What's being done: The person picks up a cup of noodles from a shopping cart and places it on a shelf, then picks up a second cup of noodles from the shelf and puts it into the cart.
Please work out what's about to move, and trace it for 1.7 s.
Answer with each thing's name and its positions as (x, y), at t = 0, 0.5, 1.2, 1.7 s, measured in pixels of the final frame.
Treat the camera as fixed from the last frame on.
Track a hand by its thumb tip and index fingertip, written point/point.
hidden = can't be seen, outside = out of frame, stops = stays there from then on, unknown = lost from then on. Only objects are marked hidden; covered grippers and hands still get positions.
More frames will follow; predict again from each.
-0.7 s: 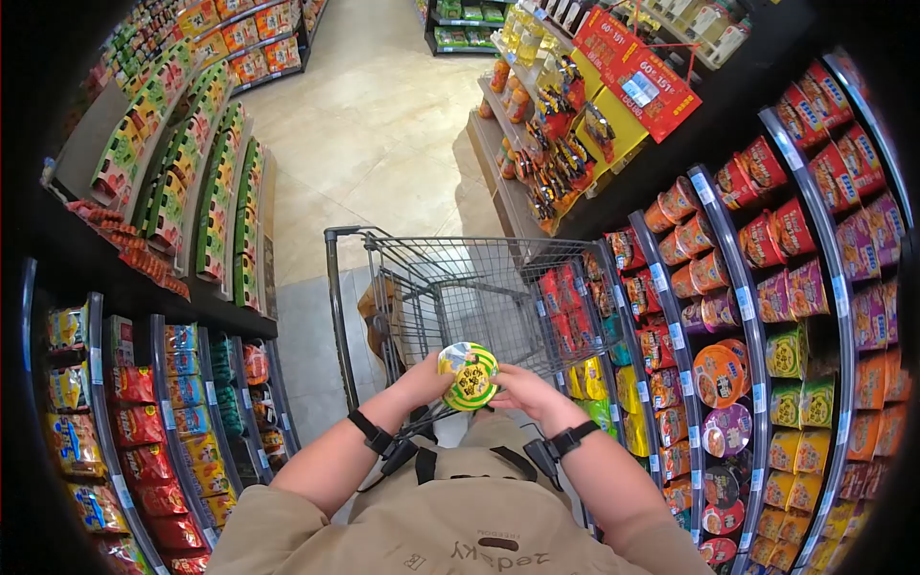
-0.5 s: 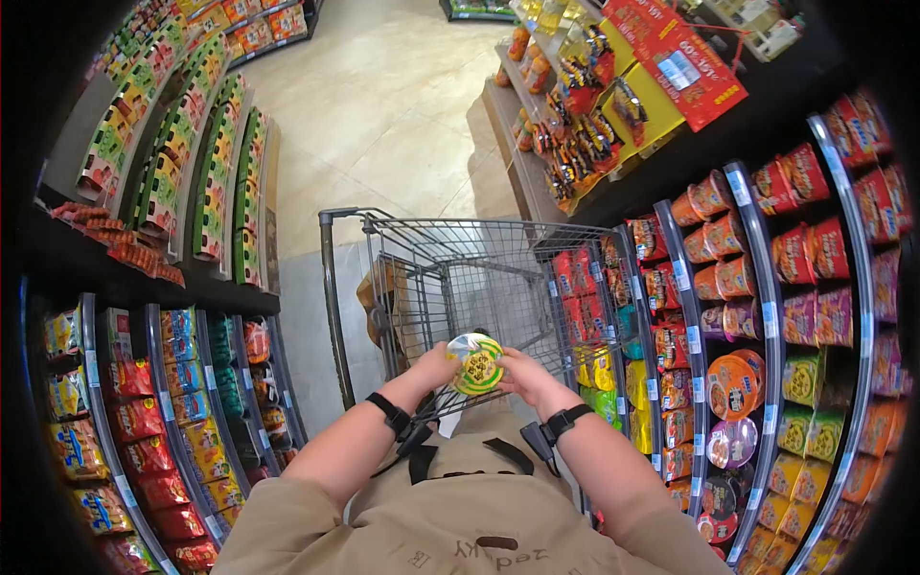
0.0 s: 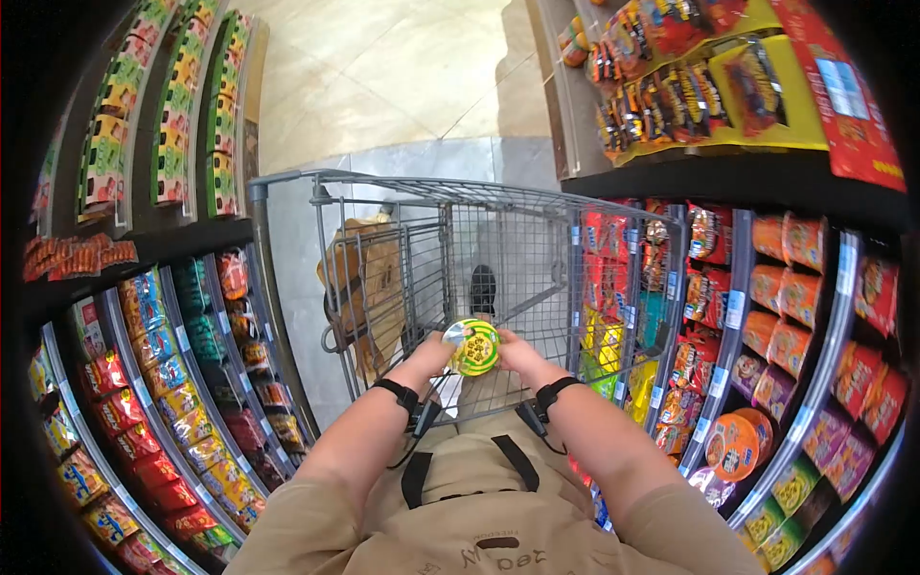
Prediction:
green and yellow noodle cup: (471, 346) (472, 324) stops
left hand: (456, 343)/(451, 340) (458, 326)/(445, 318) (423, 310)/(424, 286) (384, 377)/(391, 355)
right hand: (486, 348)/(490, 332) (486, 331)/(484, 317) (539, 342)/(535, 332) (559, 499)/(557, 482)

